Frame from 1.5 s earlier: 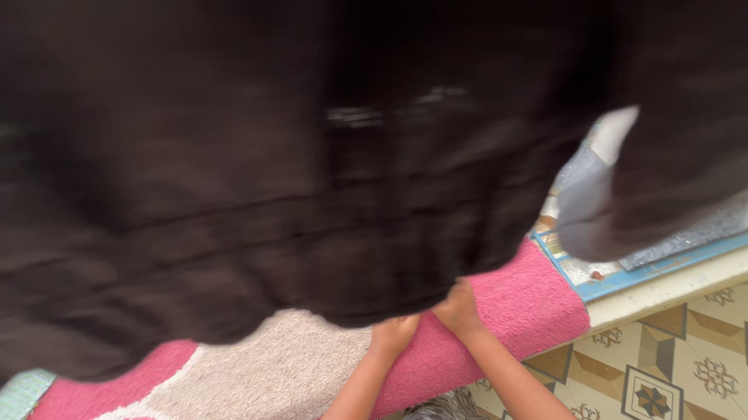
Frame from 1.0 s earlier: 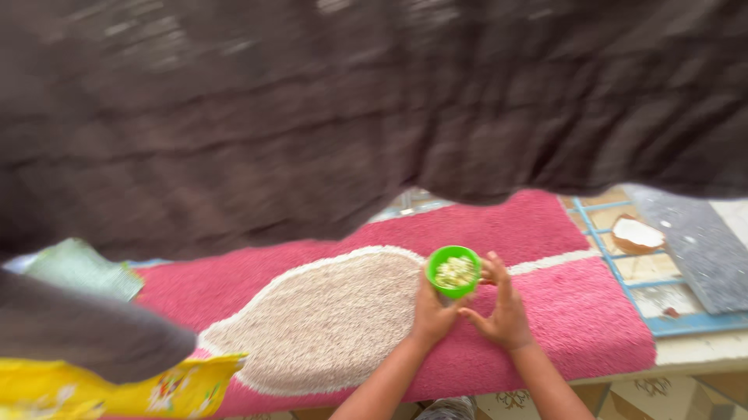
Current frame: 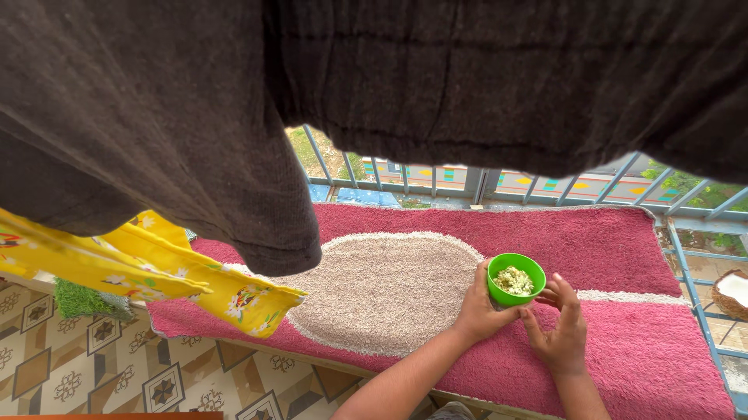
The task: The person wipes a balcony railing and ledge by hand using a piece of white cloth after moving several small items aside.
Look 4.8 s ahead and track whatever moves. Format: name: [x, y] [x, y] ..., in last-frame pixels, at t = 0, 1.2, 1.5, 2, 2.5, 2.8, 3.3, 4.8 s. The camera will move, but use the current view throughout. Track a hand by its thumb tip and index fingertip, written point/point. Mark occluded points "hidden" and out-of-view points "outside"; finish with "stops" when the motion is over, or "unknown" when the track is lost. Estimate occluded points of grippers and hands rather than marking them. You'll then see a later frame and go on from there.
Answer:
green cup of chopped scraps: [515, 281] [532, 299] [535, 288] [527, 282] [530, 298] [555, 294] [527, 290] [538, 309]
left hand: [529, 309]/[501, 258] [531, 326]/[520, 272] [525, 318]/[510, 268] [530, 317]/[505, 263] [538, 328]/[518, 274] [546, 326]/[534, 275] [527, 321]/[508, 261] [541, 329]/[531, 291]
right hand: [521, 307]/[555, 276] [516, 318]/[563, 272] [513, 304]/[564, 270] [525, 306]/[544, 274] [522, 320]/[563, 272] [536, 311]/[584, 277] [543, 314]/[559, 296] [538, 329]/[564, 282]

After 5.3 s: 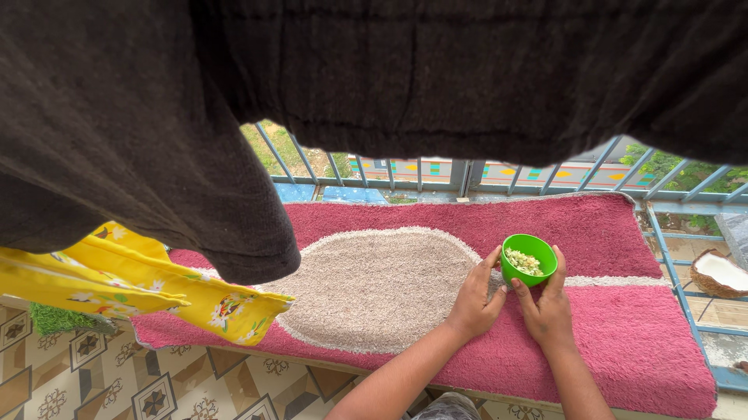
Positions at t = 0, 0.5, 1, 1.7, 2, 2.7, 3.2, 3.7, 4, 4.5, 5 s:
green cup of chopped scraps: [528, 260] [512, 275] [529, 259] [514, 279] [531, 259] [510, 277] [526, 256] [503, 266] [519, 279] [517, 268] [517, 265]
left hand: [504, 289]/[496, 246] [518, 301]/[499, 251] [519, 303]/[501, 248] [513, 307]/[497, 253] [514, 305]/[493, 247] [512, 306]/[498, 255] [515, 305]/[498, 246] [515, 293]/[488, 246] [516, 307]/[506, 256] [515, 302]/[496, 246] [518, 297]/[491, 240]
right hand: [516, 278]/[556, 246] [507, 296]/[540, 255] [521, 273]/[558, 247] [498, 298]/[536, 251] [516, 274]/[560, 246] [497, 298]/[537, 247] [516, 276]/[554, 245] [510, 288]/[542, 260] [502, 296]/[546, 253] [510, 291]/[538, 255] [532, 288]/[547, 258]

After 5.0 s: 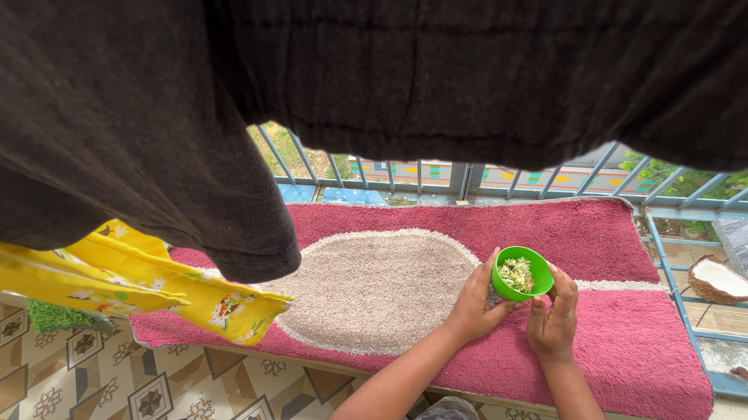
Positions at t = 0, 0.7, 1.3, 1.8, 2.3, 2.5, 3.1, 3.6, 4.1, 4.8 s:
green cup of chopped scraps: [521, 274] [521, 268] [505, 271] [503, 264] [484, 266] [486, 272] [460, 265] [452, 280] [441, 293] [427, 302]
left hand: [522, 306]/[496, 248] [502, 287]/[496, 252] [498, 285]/[490, 255] [483, 272]/[478, 245] [495, 287]/[472, 248] [489, 289]/[476, 253] [477, 291]/[455, 248] [475, 304]/[445, 267] [461, 308]/[430, 280] [447, 327]/[416, 288]
right hand: [535, 298]/[552, 269] [521, 290]/[549, 259] [496, 297]/[542, 254] [493, 291]/[533, 248] [486, 297]/[521, 255] [477, 298]/[506, 255] [468, 291]/[485, 249] [506, 292]/[504, 275] [564, 305]/[567, 279] [542, 360]/[572, 326]

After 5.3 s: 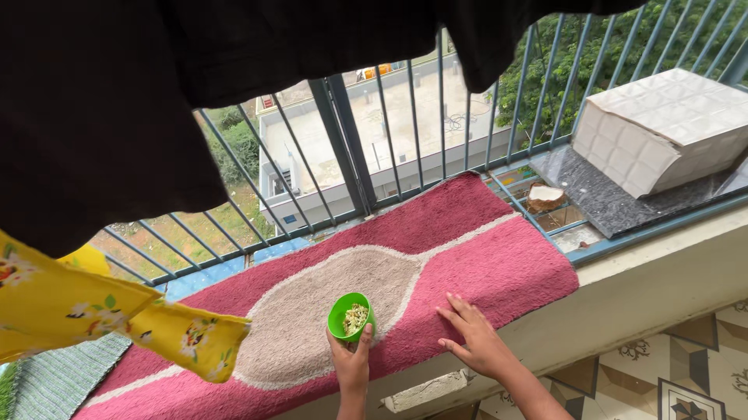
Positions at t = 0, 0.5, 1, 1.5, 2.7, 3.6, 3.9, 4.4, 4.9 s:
green cup of chopped scraps: [351, 317] [542, 261] [569, 270] outside outside outside outside outside outside
left hand: [367, 327]/[344, 313] [541, 284]/[513, 257] [562, 285]/[551, 261] outside/[466, 398] outside outside outside outside outside
right hand: [441, 342]/[439, 307] [658, 318]/[667, 302] [740, 413]/outside outside outside outside outside outside outside

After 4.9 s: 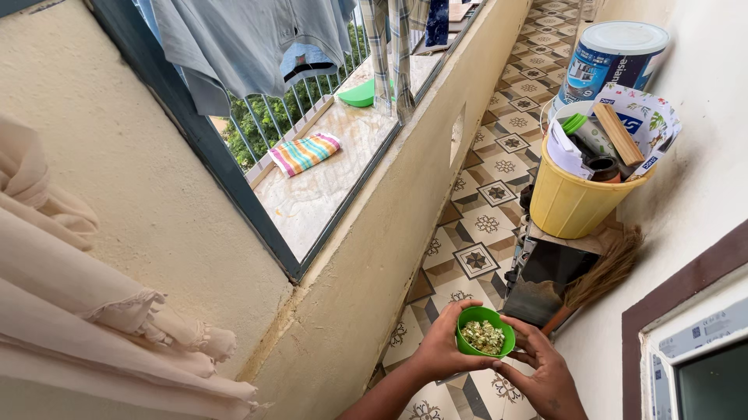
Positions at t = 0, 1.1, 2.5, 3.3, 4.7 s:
green cup of chopped scraps: [484, 335] [328, 229] [334, 276] stops
steel bottle with green rim: [588, 136] [588, 136] [717, 240] outside outside
narrow wooden tray: [617, 133] [617, 133] [734, 269] outside [492, 336]
pink jar with black rim: [603, 170] [603, 170] [603, 170] outside [496, 398]
black remote control: hidden hidden [638, 315] [696, 278] outside
left hand: [497, 368]/[479, 302] [351, 233]/[310, 223] [618, 286]/[626, 289] [685, 268]/[691, 253] outside
right hand: [491, 359]/[504, 315] [528, 344]/[537, 310] [690, 330]/[724, 311] outside [497, 369]/[497, 325]

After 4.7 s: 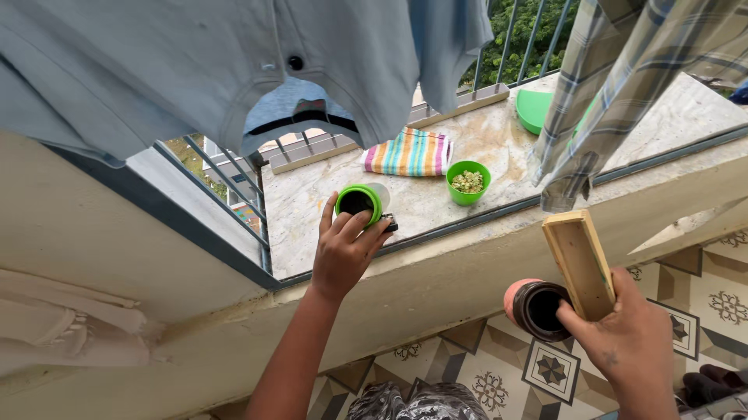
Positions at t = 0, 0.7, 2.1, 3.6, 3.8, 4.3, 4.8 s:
green cup of chopped scraps: [467, 182] [467, 182] [467, 182] [515, 227] [554, 248] outside outside
steel bottle with green rim: [361, 204] [365, 174] [322, 148] [322, 158] hidden hidden hidden
narrow wooden tray: [580, 264] [448, 143] [439, 163] [439, 174] [439, 174] hidden hidden
pink jar with black rim: [538, 308] [427, 183] [395, 163] [395, 163] [395, 163] hidden hidden
black remote control: [387, 224] [389, 199] [371, 184] [371, 184] hidden hidden hidden
left hand: [389, 236]/[388, 223] [392, 226]/[390, 205] [342, 173]/[351, 152] [516, 262]/[496, 183] [557, 287]/[569, 212] outside outside
right hand: [559, 305]/[594, 280] [443, 178]/[466, 145] [444, 187]/[457, 158] [531, 259]/[538, 243] [582, 297]/[590, 273] outside outside

